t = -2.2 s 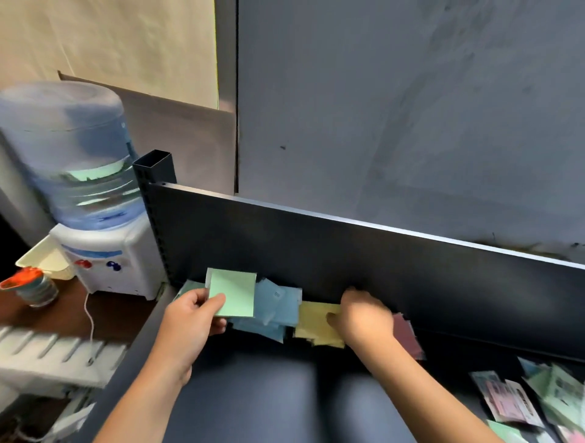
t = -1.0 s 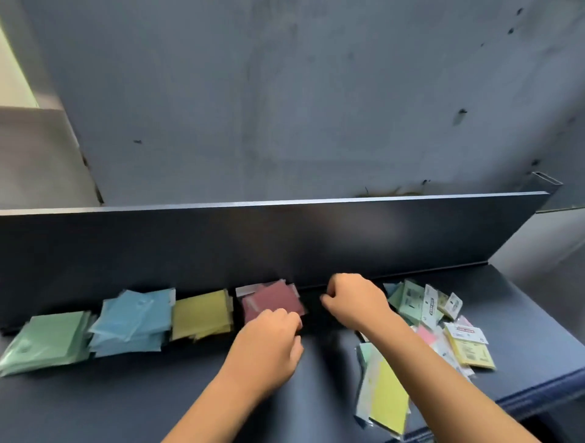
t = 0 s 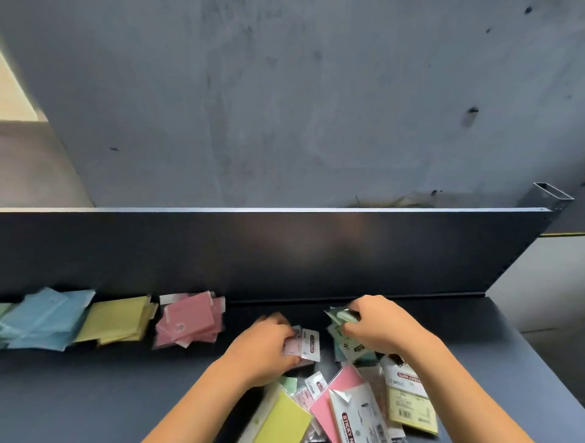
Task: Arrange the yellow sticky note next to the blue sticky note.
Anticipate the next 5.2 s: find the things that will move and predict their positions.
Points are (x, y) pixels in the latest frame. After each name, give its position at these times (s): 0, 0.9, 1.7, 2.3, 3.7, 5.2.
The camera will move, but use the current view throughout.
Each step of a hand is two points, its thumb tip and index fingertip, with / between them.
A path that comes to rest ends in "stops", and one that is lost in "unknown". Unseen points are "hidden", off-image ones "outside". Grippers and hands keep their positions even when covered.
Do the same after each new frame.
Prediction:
rectangular green sticky note pack: (344, 319) (343, 317) (51, 338) outside hidden hidden
wide green sticky note pack: hidden (378, 293) (189, 297) (30, 291) (5, 317) outside
small pink sticky note pack: (303, 344) (310, 354) hidden hidden hidden (292, 347)
left hand: (305, 358)/(296, 338) (323, 308)/(326, 306) (69, 323)/(72, 335) outside outside (274, 357)/(276, 342)
right hand: (348, 326)/(358, 329) (385, 292)/(376, 287) (183, 286)/(176, 300) outside outside (294, 375)/(303, 343)

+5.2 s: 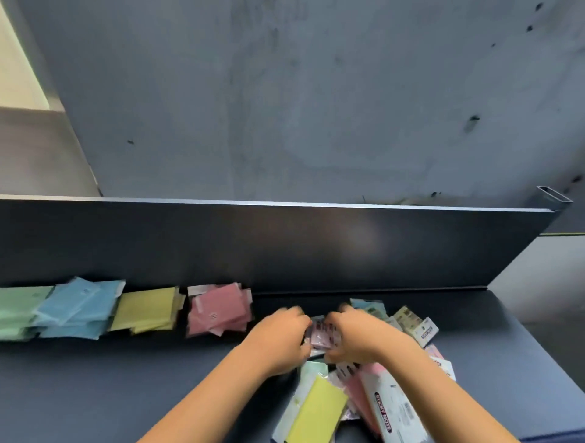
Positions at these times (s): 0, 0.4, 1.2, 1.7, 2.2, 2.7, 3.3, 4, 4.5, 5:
small blue sticky note pack: hidden (318, 334) (164, 295) (89, 303) (86, 298) (75, 296) stops
small pink sticky note pack: (322, 335) (337, 310) (252, 291) (219, 291) (213, 300) stops
large blue sticky note pack: hidden hidden (363, 316) (363, 316) (363, 316) (363, 316) (360, 309) (330, 316) (237, 313) (112, 308)
square green sticky note pack: hidden hidden (377, 322) (377, 322) (377, 322) (377, 322) (366, 318) (369, 299) (302, 300) (210, 296)
left hand: (309, 344)/(307, 331) (327, 364)/(316, 318) (145, 303)/(154, 316) (56, 302)/(56, 293) (55, 299)/(50, 291) (150, 271)/(154, 267) (350, 323)/(344, 313) (325, 318)/(325, 308) (221, 311)/(228, 311) (84, 304)/(99, 308)
right hand: (327, 361)/(330, 331) (338, 308)/(363, 321) (261, 295)/(251, 292) (228, 294)/(234, 295) (219, 298)/(232, 287) (258, 294)/(265, 289) (360, 329)/(375, 328) (383, 300)/(373, 298) (316, 303)/(304, 296) (215, 283)/(213, 273)

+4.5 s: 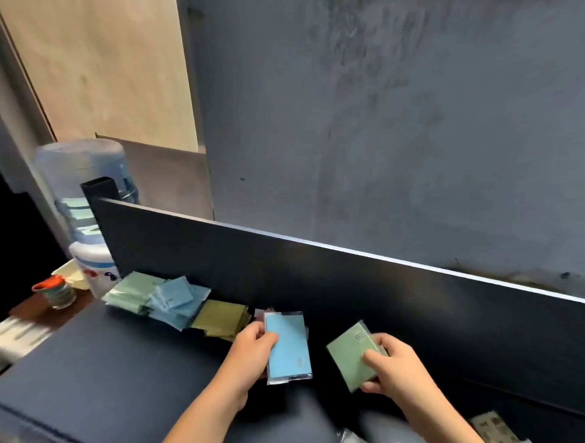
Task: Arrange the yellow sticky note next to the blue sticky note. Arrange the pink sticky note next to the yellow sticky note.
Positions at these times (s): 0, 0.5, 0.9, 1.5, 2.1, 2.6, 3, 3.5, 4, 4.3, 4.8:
large blue sticky note pack: (288, 346) (196, 308) (176, 293) stops
square green sticky note pack: (356, 355) (268, 322) (231, 305) (174, 278) (133, 288) stops
large yellow sticky note pack: outside outside outside outside outside outside outside (351, 433) (319, 341) (252, 297) (223, 314)
small yellow sticky note pack: (494, 427) (494, 427) (494, 427) (494, 427) (494, 427) (494, 427) (491, 413) (463, 385) (385, 347) (326, 323) (253, 308)
left hand: (273, 338)/(280, 341) (178, 299)/(186, 305) (166, 278)/(164, 277) (129, 261)/(133, 266) (111, 276)/(100, 299) (217, 287)/(204, 308) outside/(354, 426) (363, 415)/(354, 401) (301, 332)/(304, 334) (231, 289)/(236, 289) (198, 297)/(196, 299)
right hand: (368, 362)/(356, 351) (274, 311)/(275, 301) (229, 291)/(233, 283) (166, 258)/(169, 255) (146, 261)/(146, 264) (254, 302)/(259, 308) (466, 416)/(485, 415) (461, 388)/(464, 392) (401, 330)/(391, 326) (336, 317)/(333, 309) (256, 303)/(254, 312)

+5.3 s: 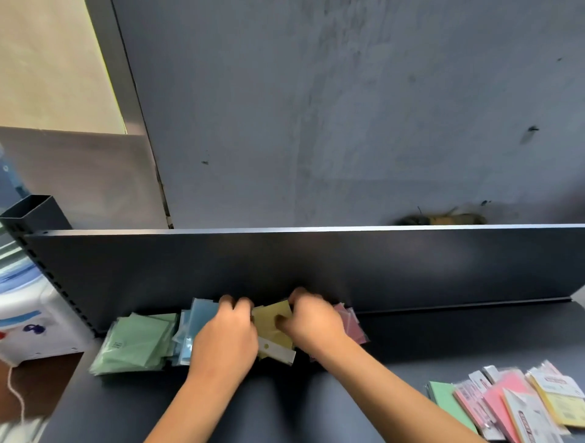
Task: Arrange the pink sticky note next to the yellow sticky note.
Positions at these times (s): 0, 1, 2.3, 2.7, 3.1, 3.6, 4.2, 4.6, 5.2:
large yellow sticky note pack: (272, 340) (246, 338) stops
small yellow sticky note pack: (273, 319) (258, 320) stops
narrow pink sticky note pack: (476, 406) (471, 398) (338, 316) (330, 314) hidden hidden hidden hidden hidden
large pink sticky note pack: (519, 407) (512, 420) (400, 308) (366, 308) (314, 315) (324, 321) (330, 318) stops
rectangular yellow sticky note pack: hidden hidden (501, 371) (501, 371) (501, 371) (501, 371) (499, 374) (498, 376) (461, 340)
wide yellow sticky note pack: hidden hidden hidden (545, 419) (545, 419) (545, 419) (545, 419) (545, 419) (530, 412)
left hand: (246, 320)/(250, 310) (504, 423)/(465, 384) (327, 321)/(325, 311) (323, 320)/(317, 307) (300, 329)/(299, 300) (305, 322)/(308, 299) (413, 336)/(416, 324) (478, 361)/(514, 350) (459, 332)/(455, 330)
right hand: (281, 317)/(293, 305) (503, 404)/(526, 403) (439, 312)/(426, 319) (381, 298)/(380, 307) (312, 331)/(326, 331) (336, 342)/(337, 331) (444, 331)/(446, 331) (546, 358)/(522, 348) (500, 400)/(499, 353)

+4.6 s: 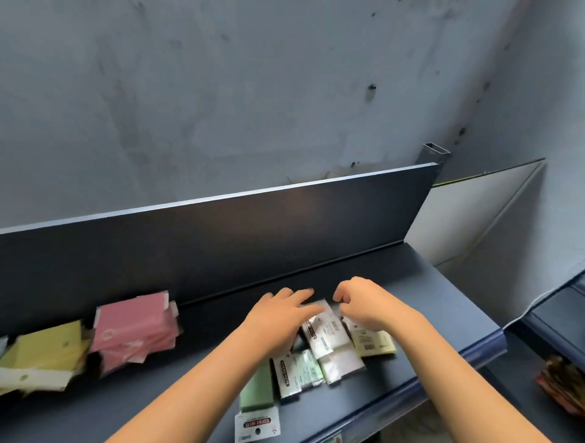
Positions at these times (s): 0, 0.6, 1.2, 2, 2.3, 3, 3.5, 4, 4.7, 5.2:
rectangular yellow sticky note pack: (323, 329) (288, 305) (243, 305) (77, 352) (19, 356) (33, 374) hidden hidden hidden hidden
wide yellow sticky note pack: (341, 364) (332, 359) (331, 356) (149, 317) (68, 348) (32, 336) (56, 343) (48, 345) stops
left hand: (288, 323)/(322, 304) (271, 300)/(270, 297) (227, 310)/(232, 314) (33, 354)/(45, 353) outside outside/(16, 356) (29, 405)/(18, 383) (42, 380)/(22, 333) outside outside
right hand: (348, 304)/(336, 299) (303, 355)/(315, 308) (306, 325)/(316, 318) (167, 288)/(163, 265) (86, 319)/(94, 296) (51, 313)/(64, 299) (163, 254)/(167, 243) (166, 266)/(164, 256) (89, 294)/(83, 286) (116, 296)/(112, 287)

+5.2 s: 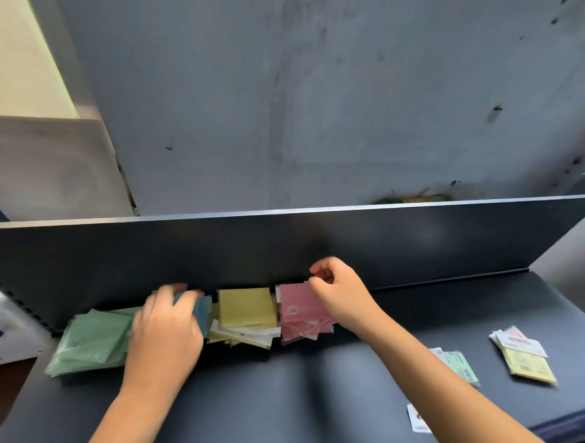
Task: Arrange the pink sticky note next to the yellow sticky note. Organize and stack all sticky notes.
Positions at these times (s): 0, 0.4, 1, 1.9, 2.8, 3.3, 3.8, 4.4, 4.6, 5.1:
large blue sticky note pack: (199, 313) (181, 317) stops
narrow green sticky note pack: (420, 382) (420, 382) (431, 377) (317, 349) (74, 312) hidden hidden hidden hidden hidden
small green sticky note pack: (458, 367) (458, 367) (459, 356) (351, 263) (91, 330) (79, 328) stops
small pink sticky note pack: (514, 332) (514, 332) (514, 332) (514, 332) (514, 332) (514, 332) (514, 332) (506, 326) (478, 323) (326, 295)
square yellow sticky note pack: (526, 358) (526, 358) (526, 358) (526, 358) (526, 358) (526, 358) (526, 358) (509, 347) (505, 342) (401, 297)
left hand: (179, 324)/(192, 299) (364, 342)/(362, 337) (417, 356)/(409, 343) (316, 329)/(306, 347) (49, 340)/(74, 329) (141, 302)/(142, 294) (414, 335)/(413, 329) (493, 359)/(476, 313) (487, 339)/(495, 319) (320, 303)/(322, 290)
right hand: (315, 279)/(310, 271) (369, 299)/(365, 299) (462, 376)/(461, 348) (358, 257)/(342, 260) (82, 317)/(110, 303) (179, 281)/(197, 280) (439, 319)/(462, 319) (501, 333)/(505, 339) (496, 323)/(475, 332) (411, 292)/(382, 280)

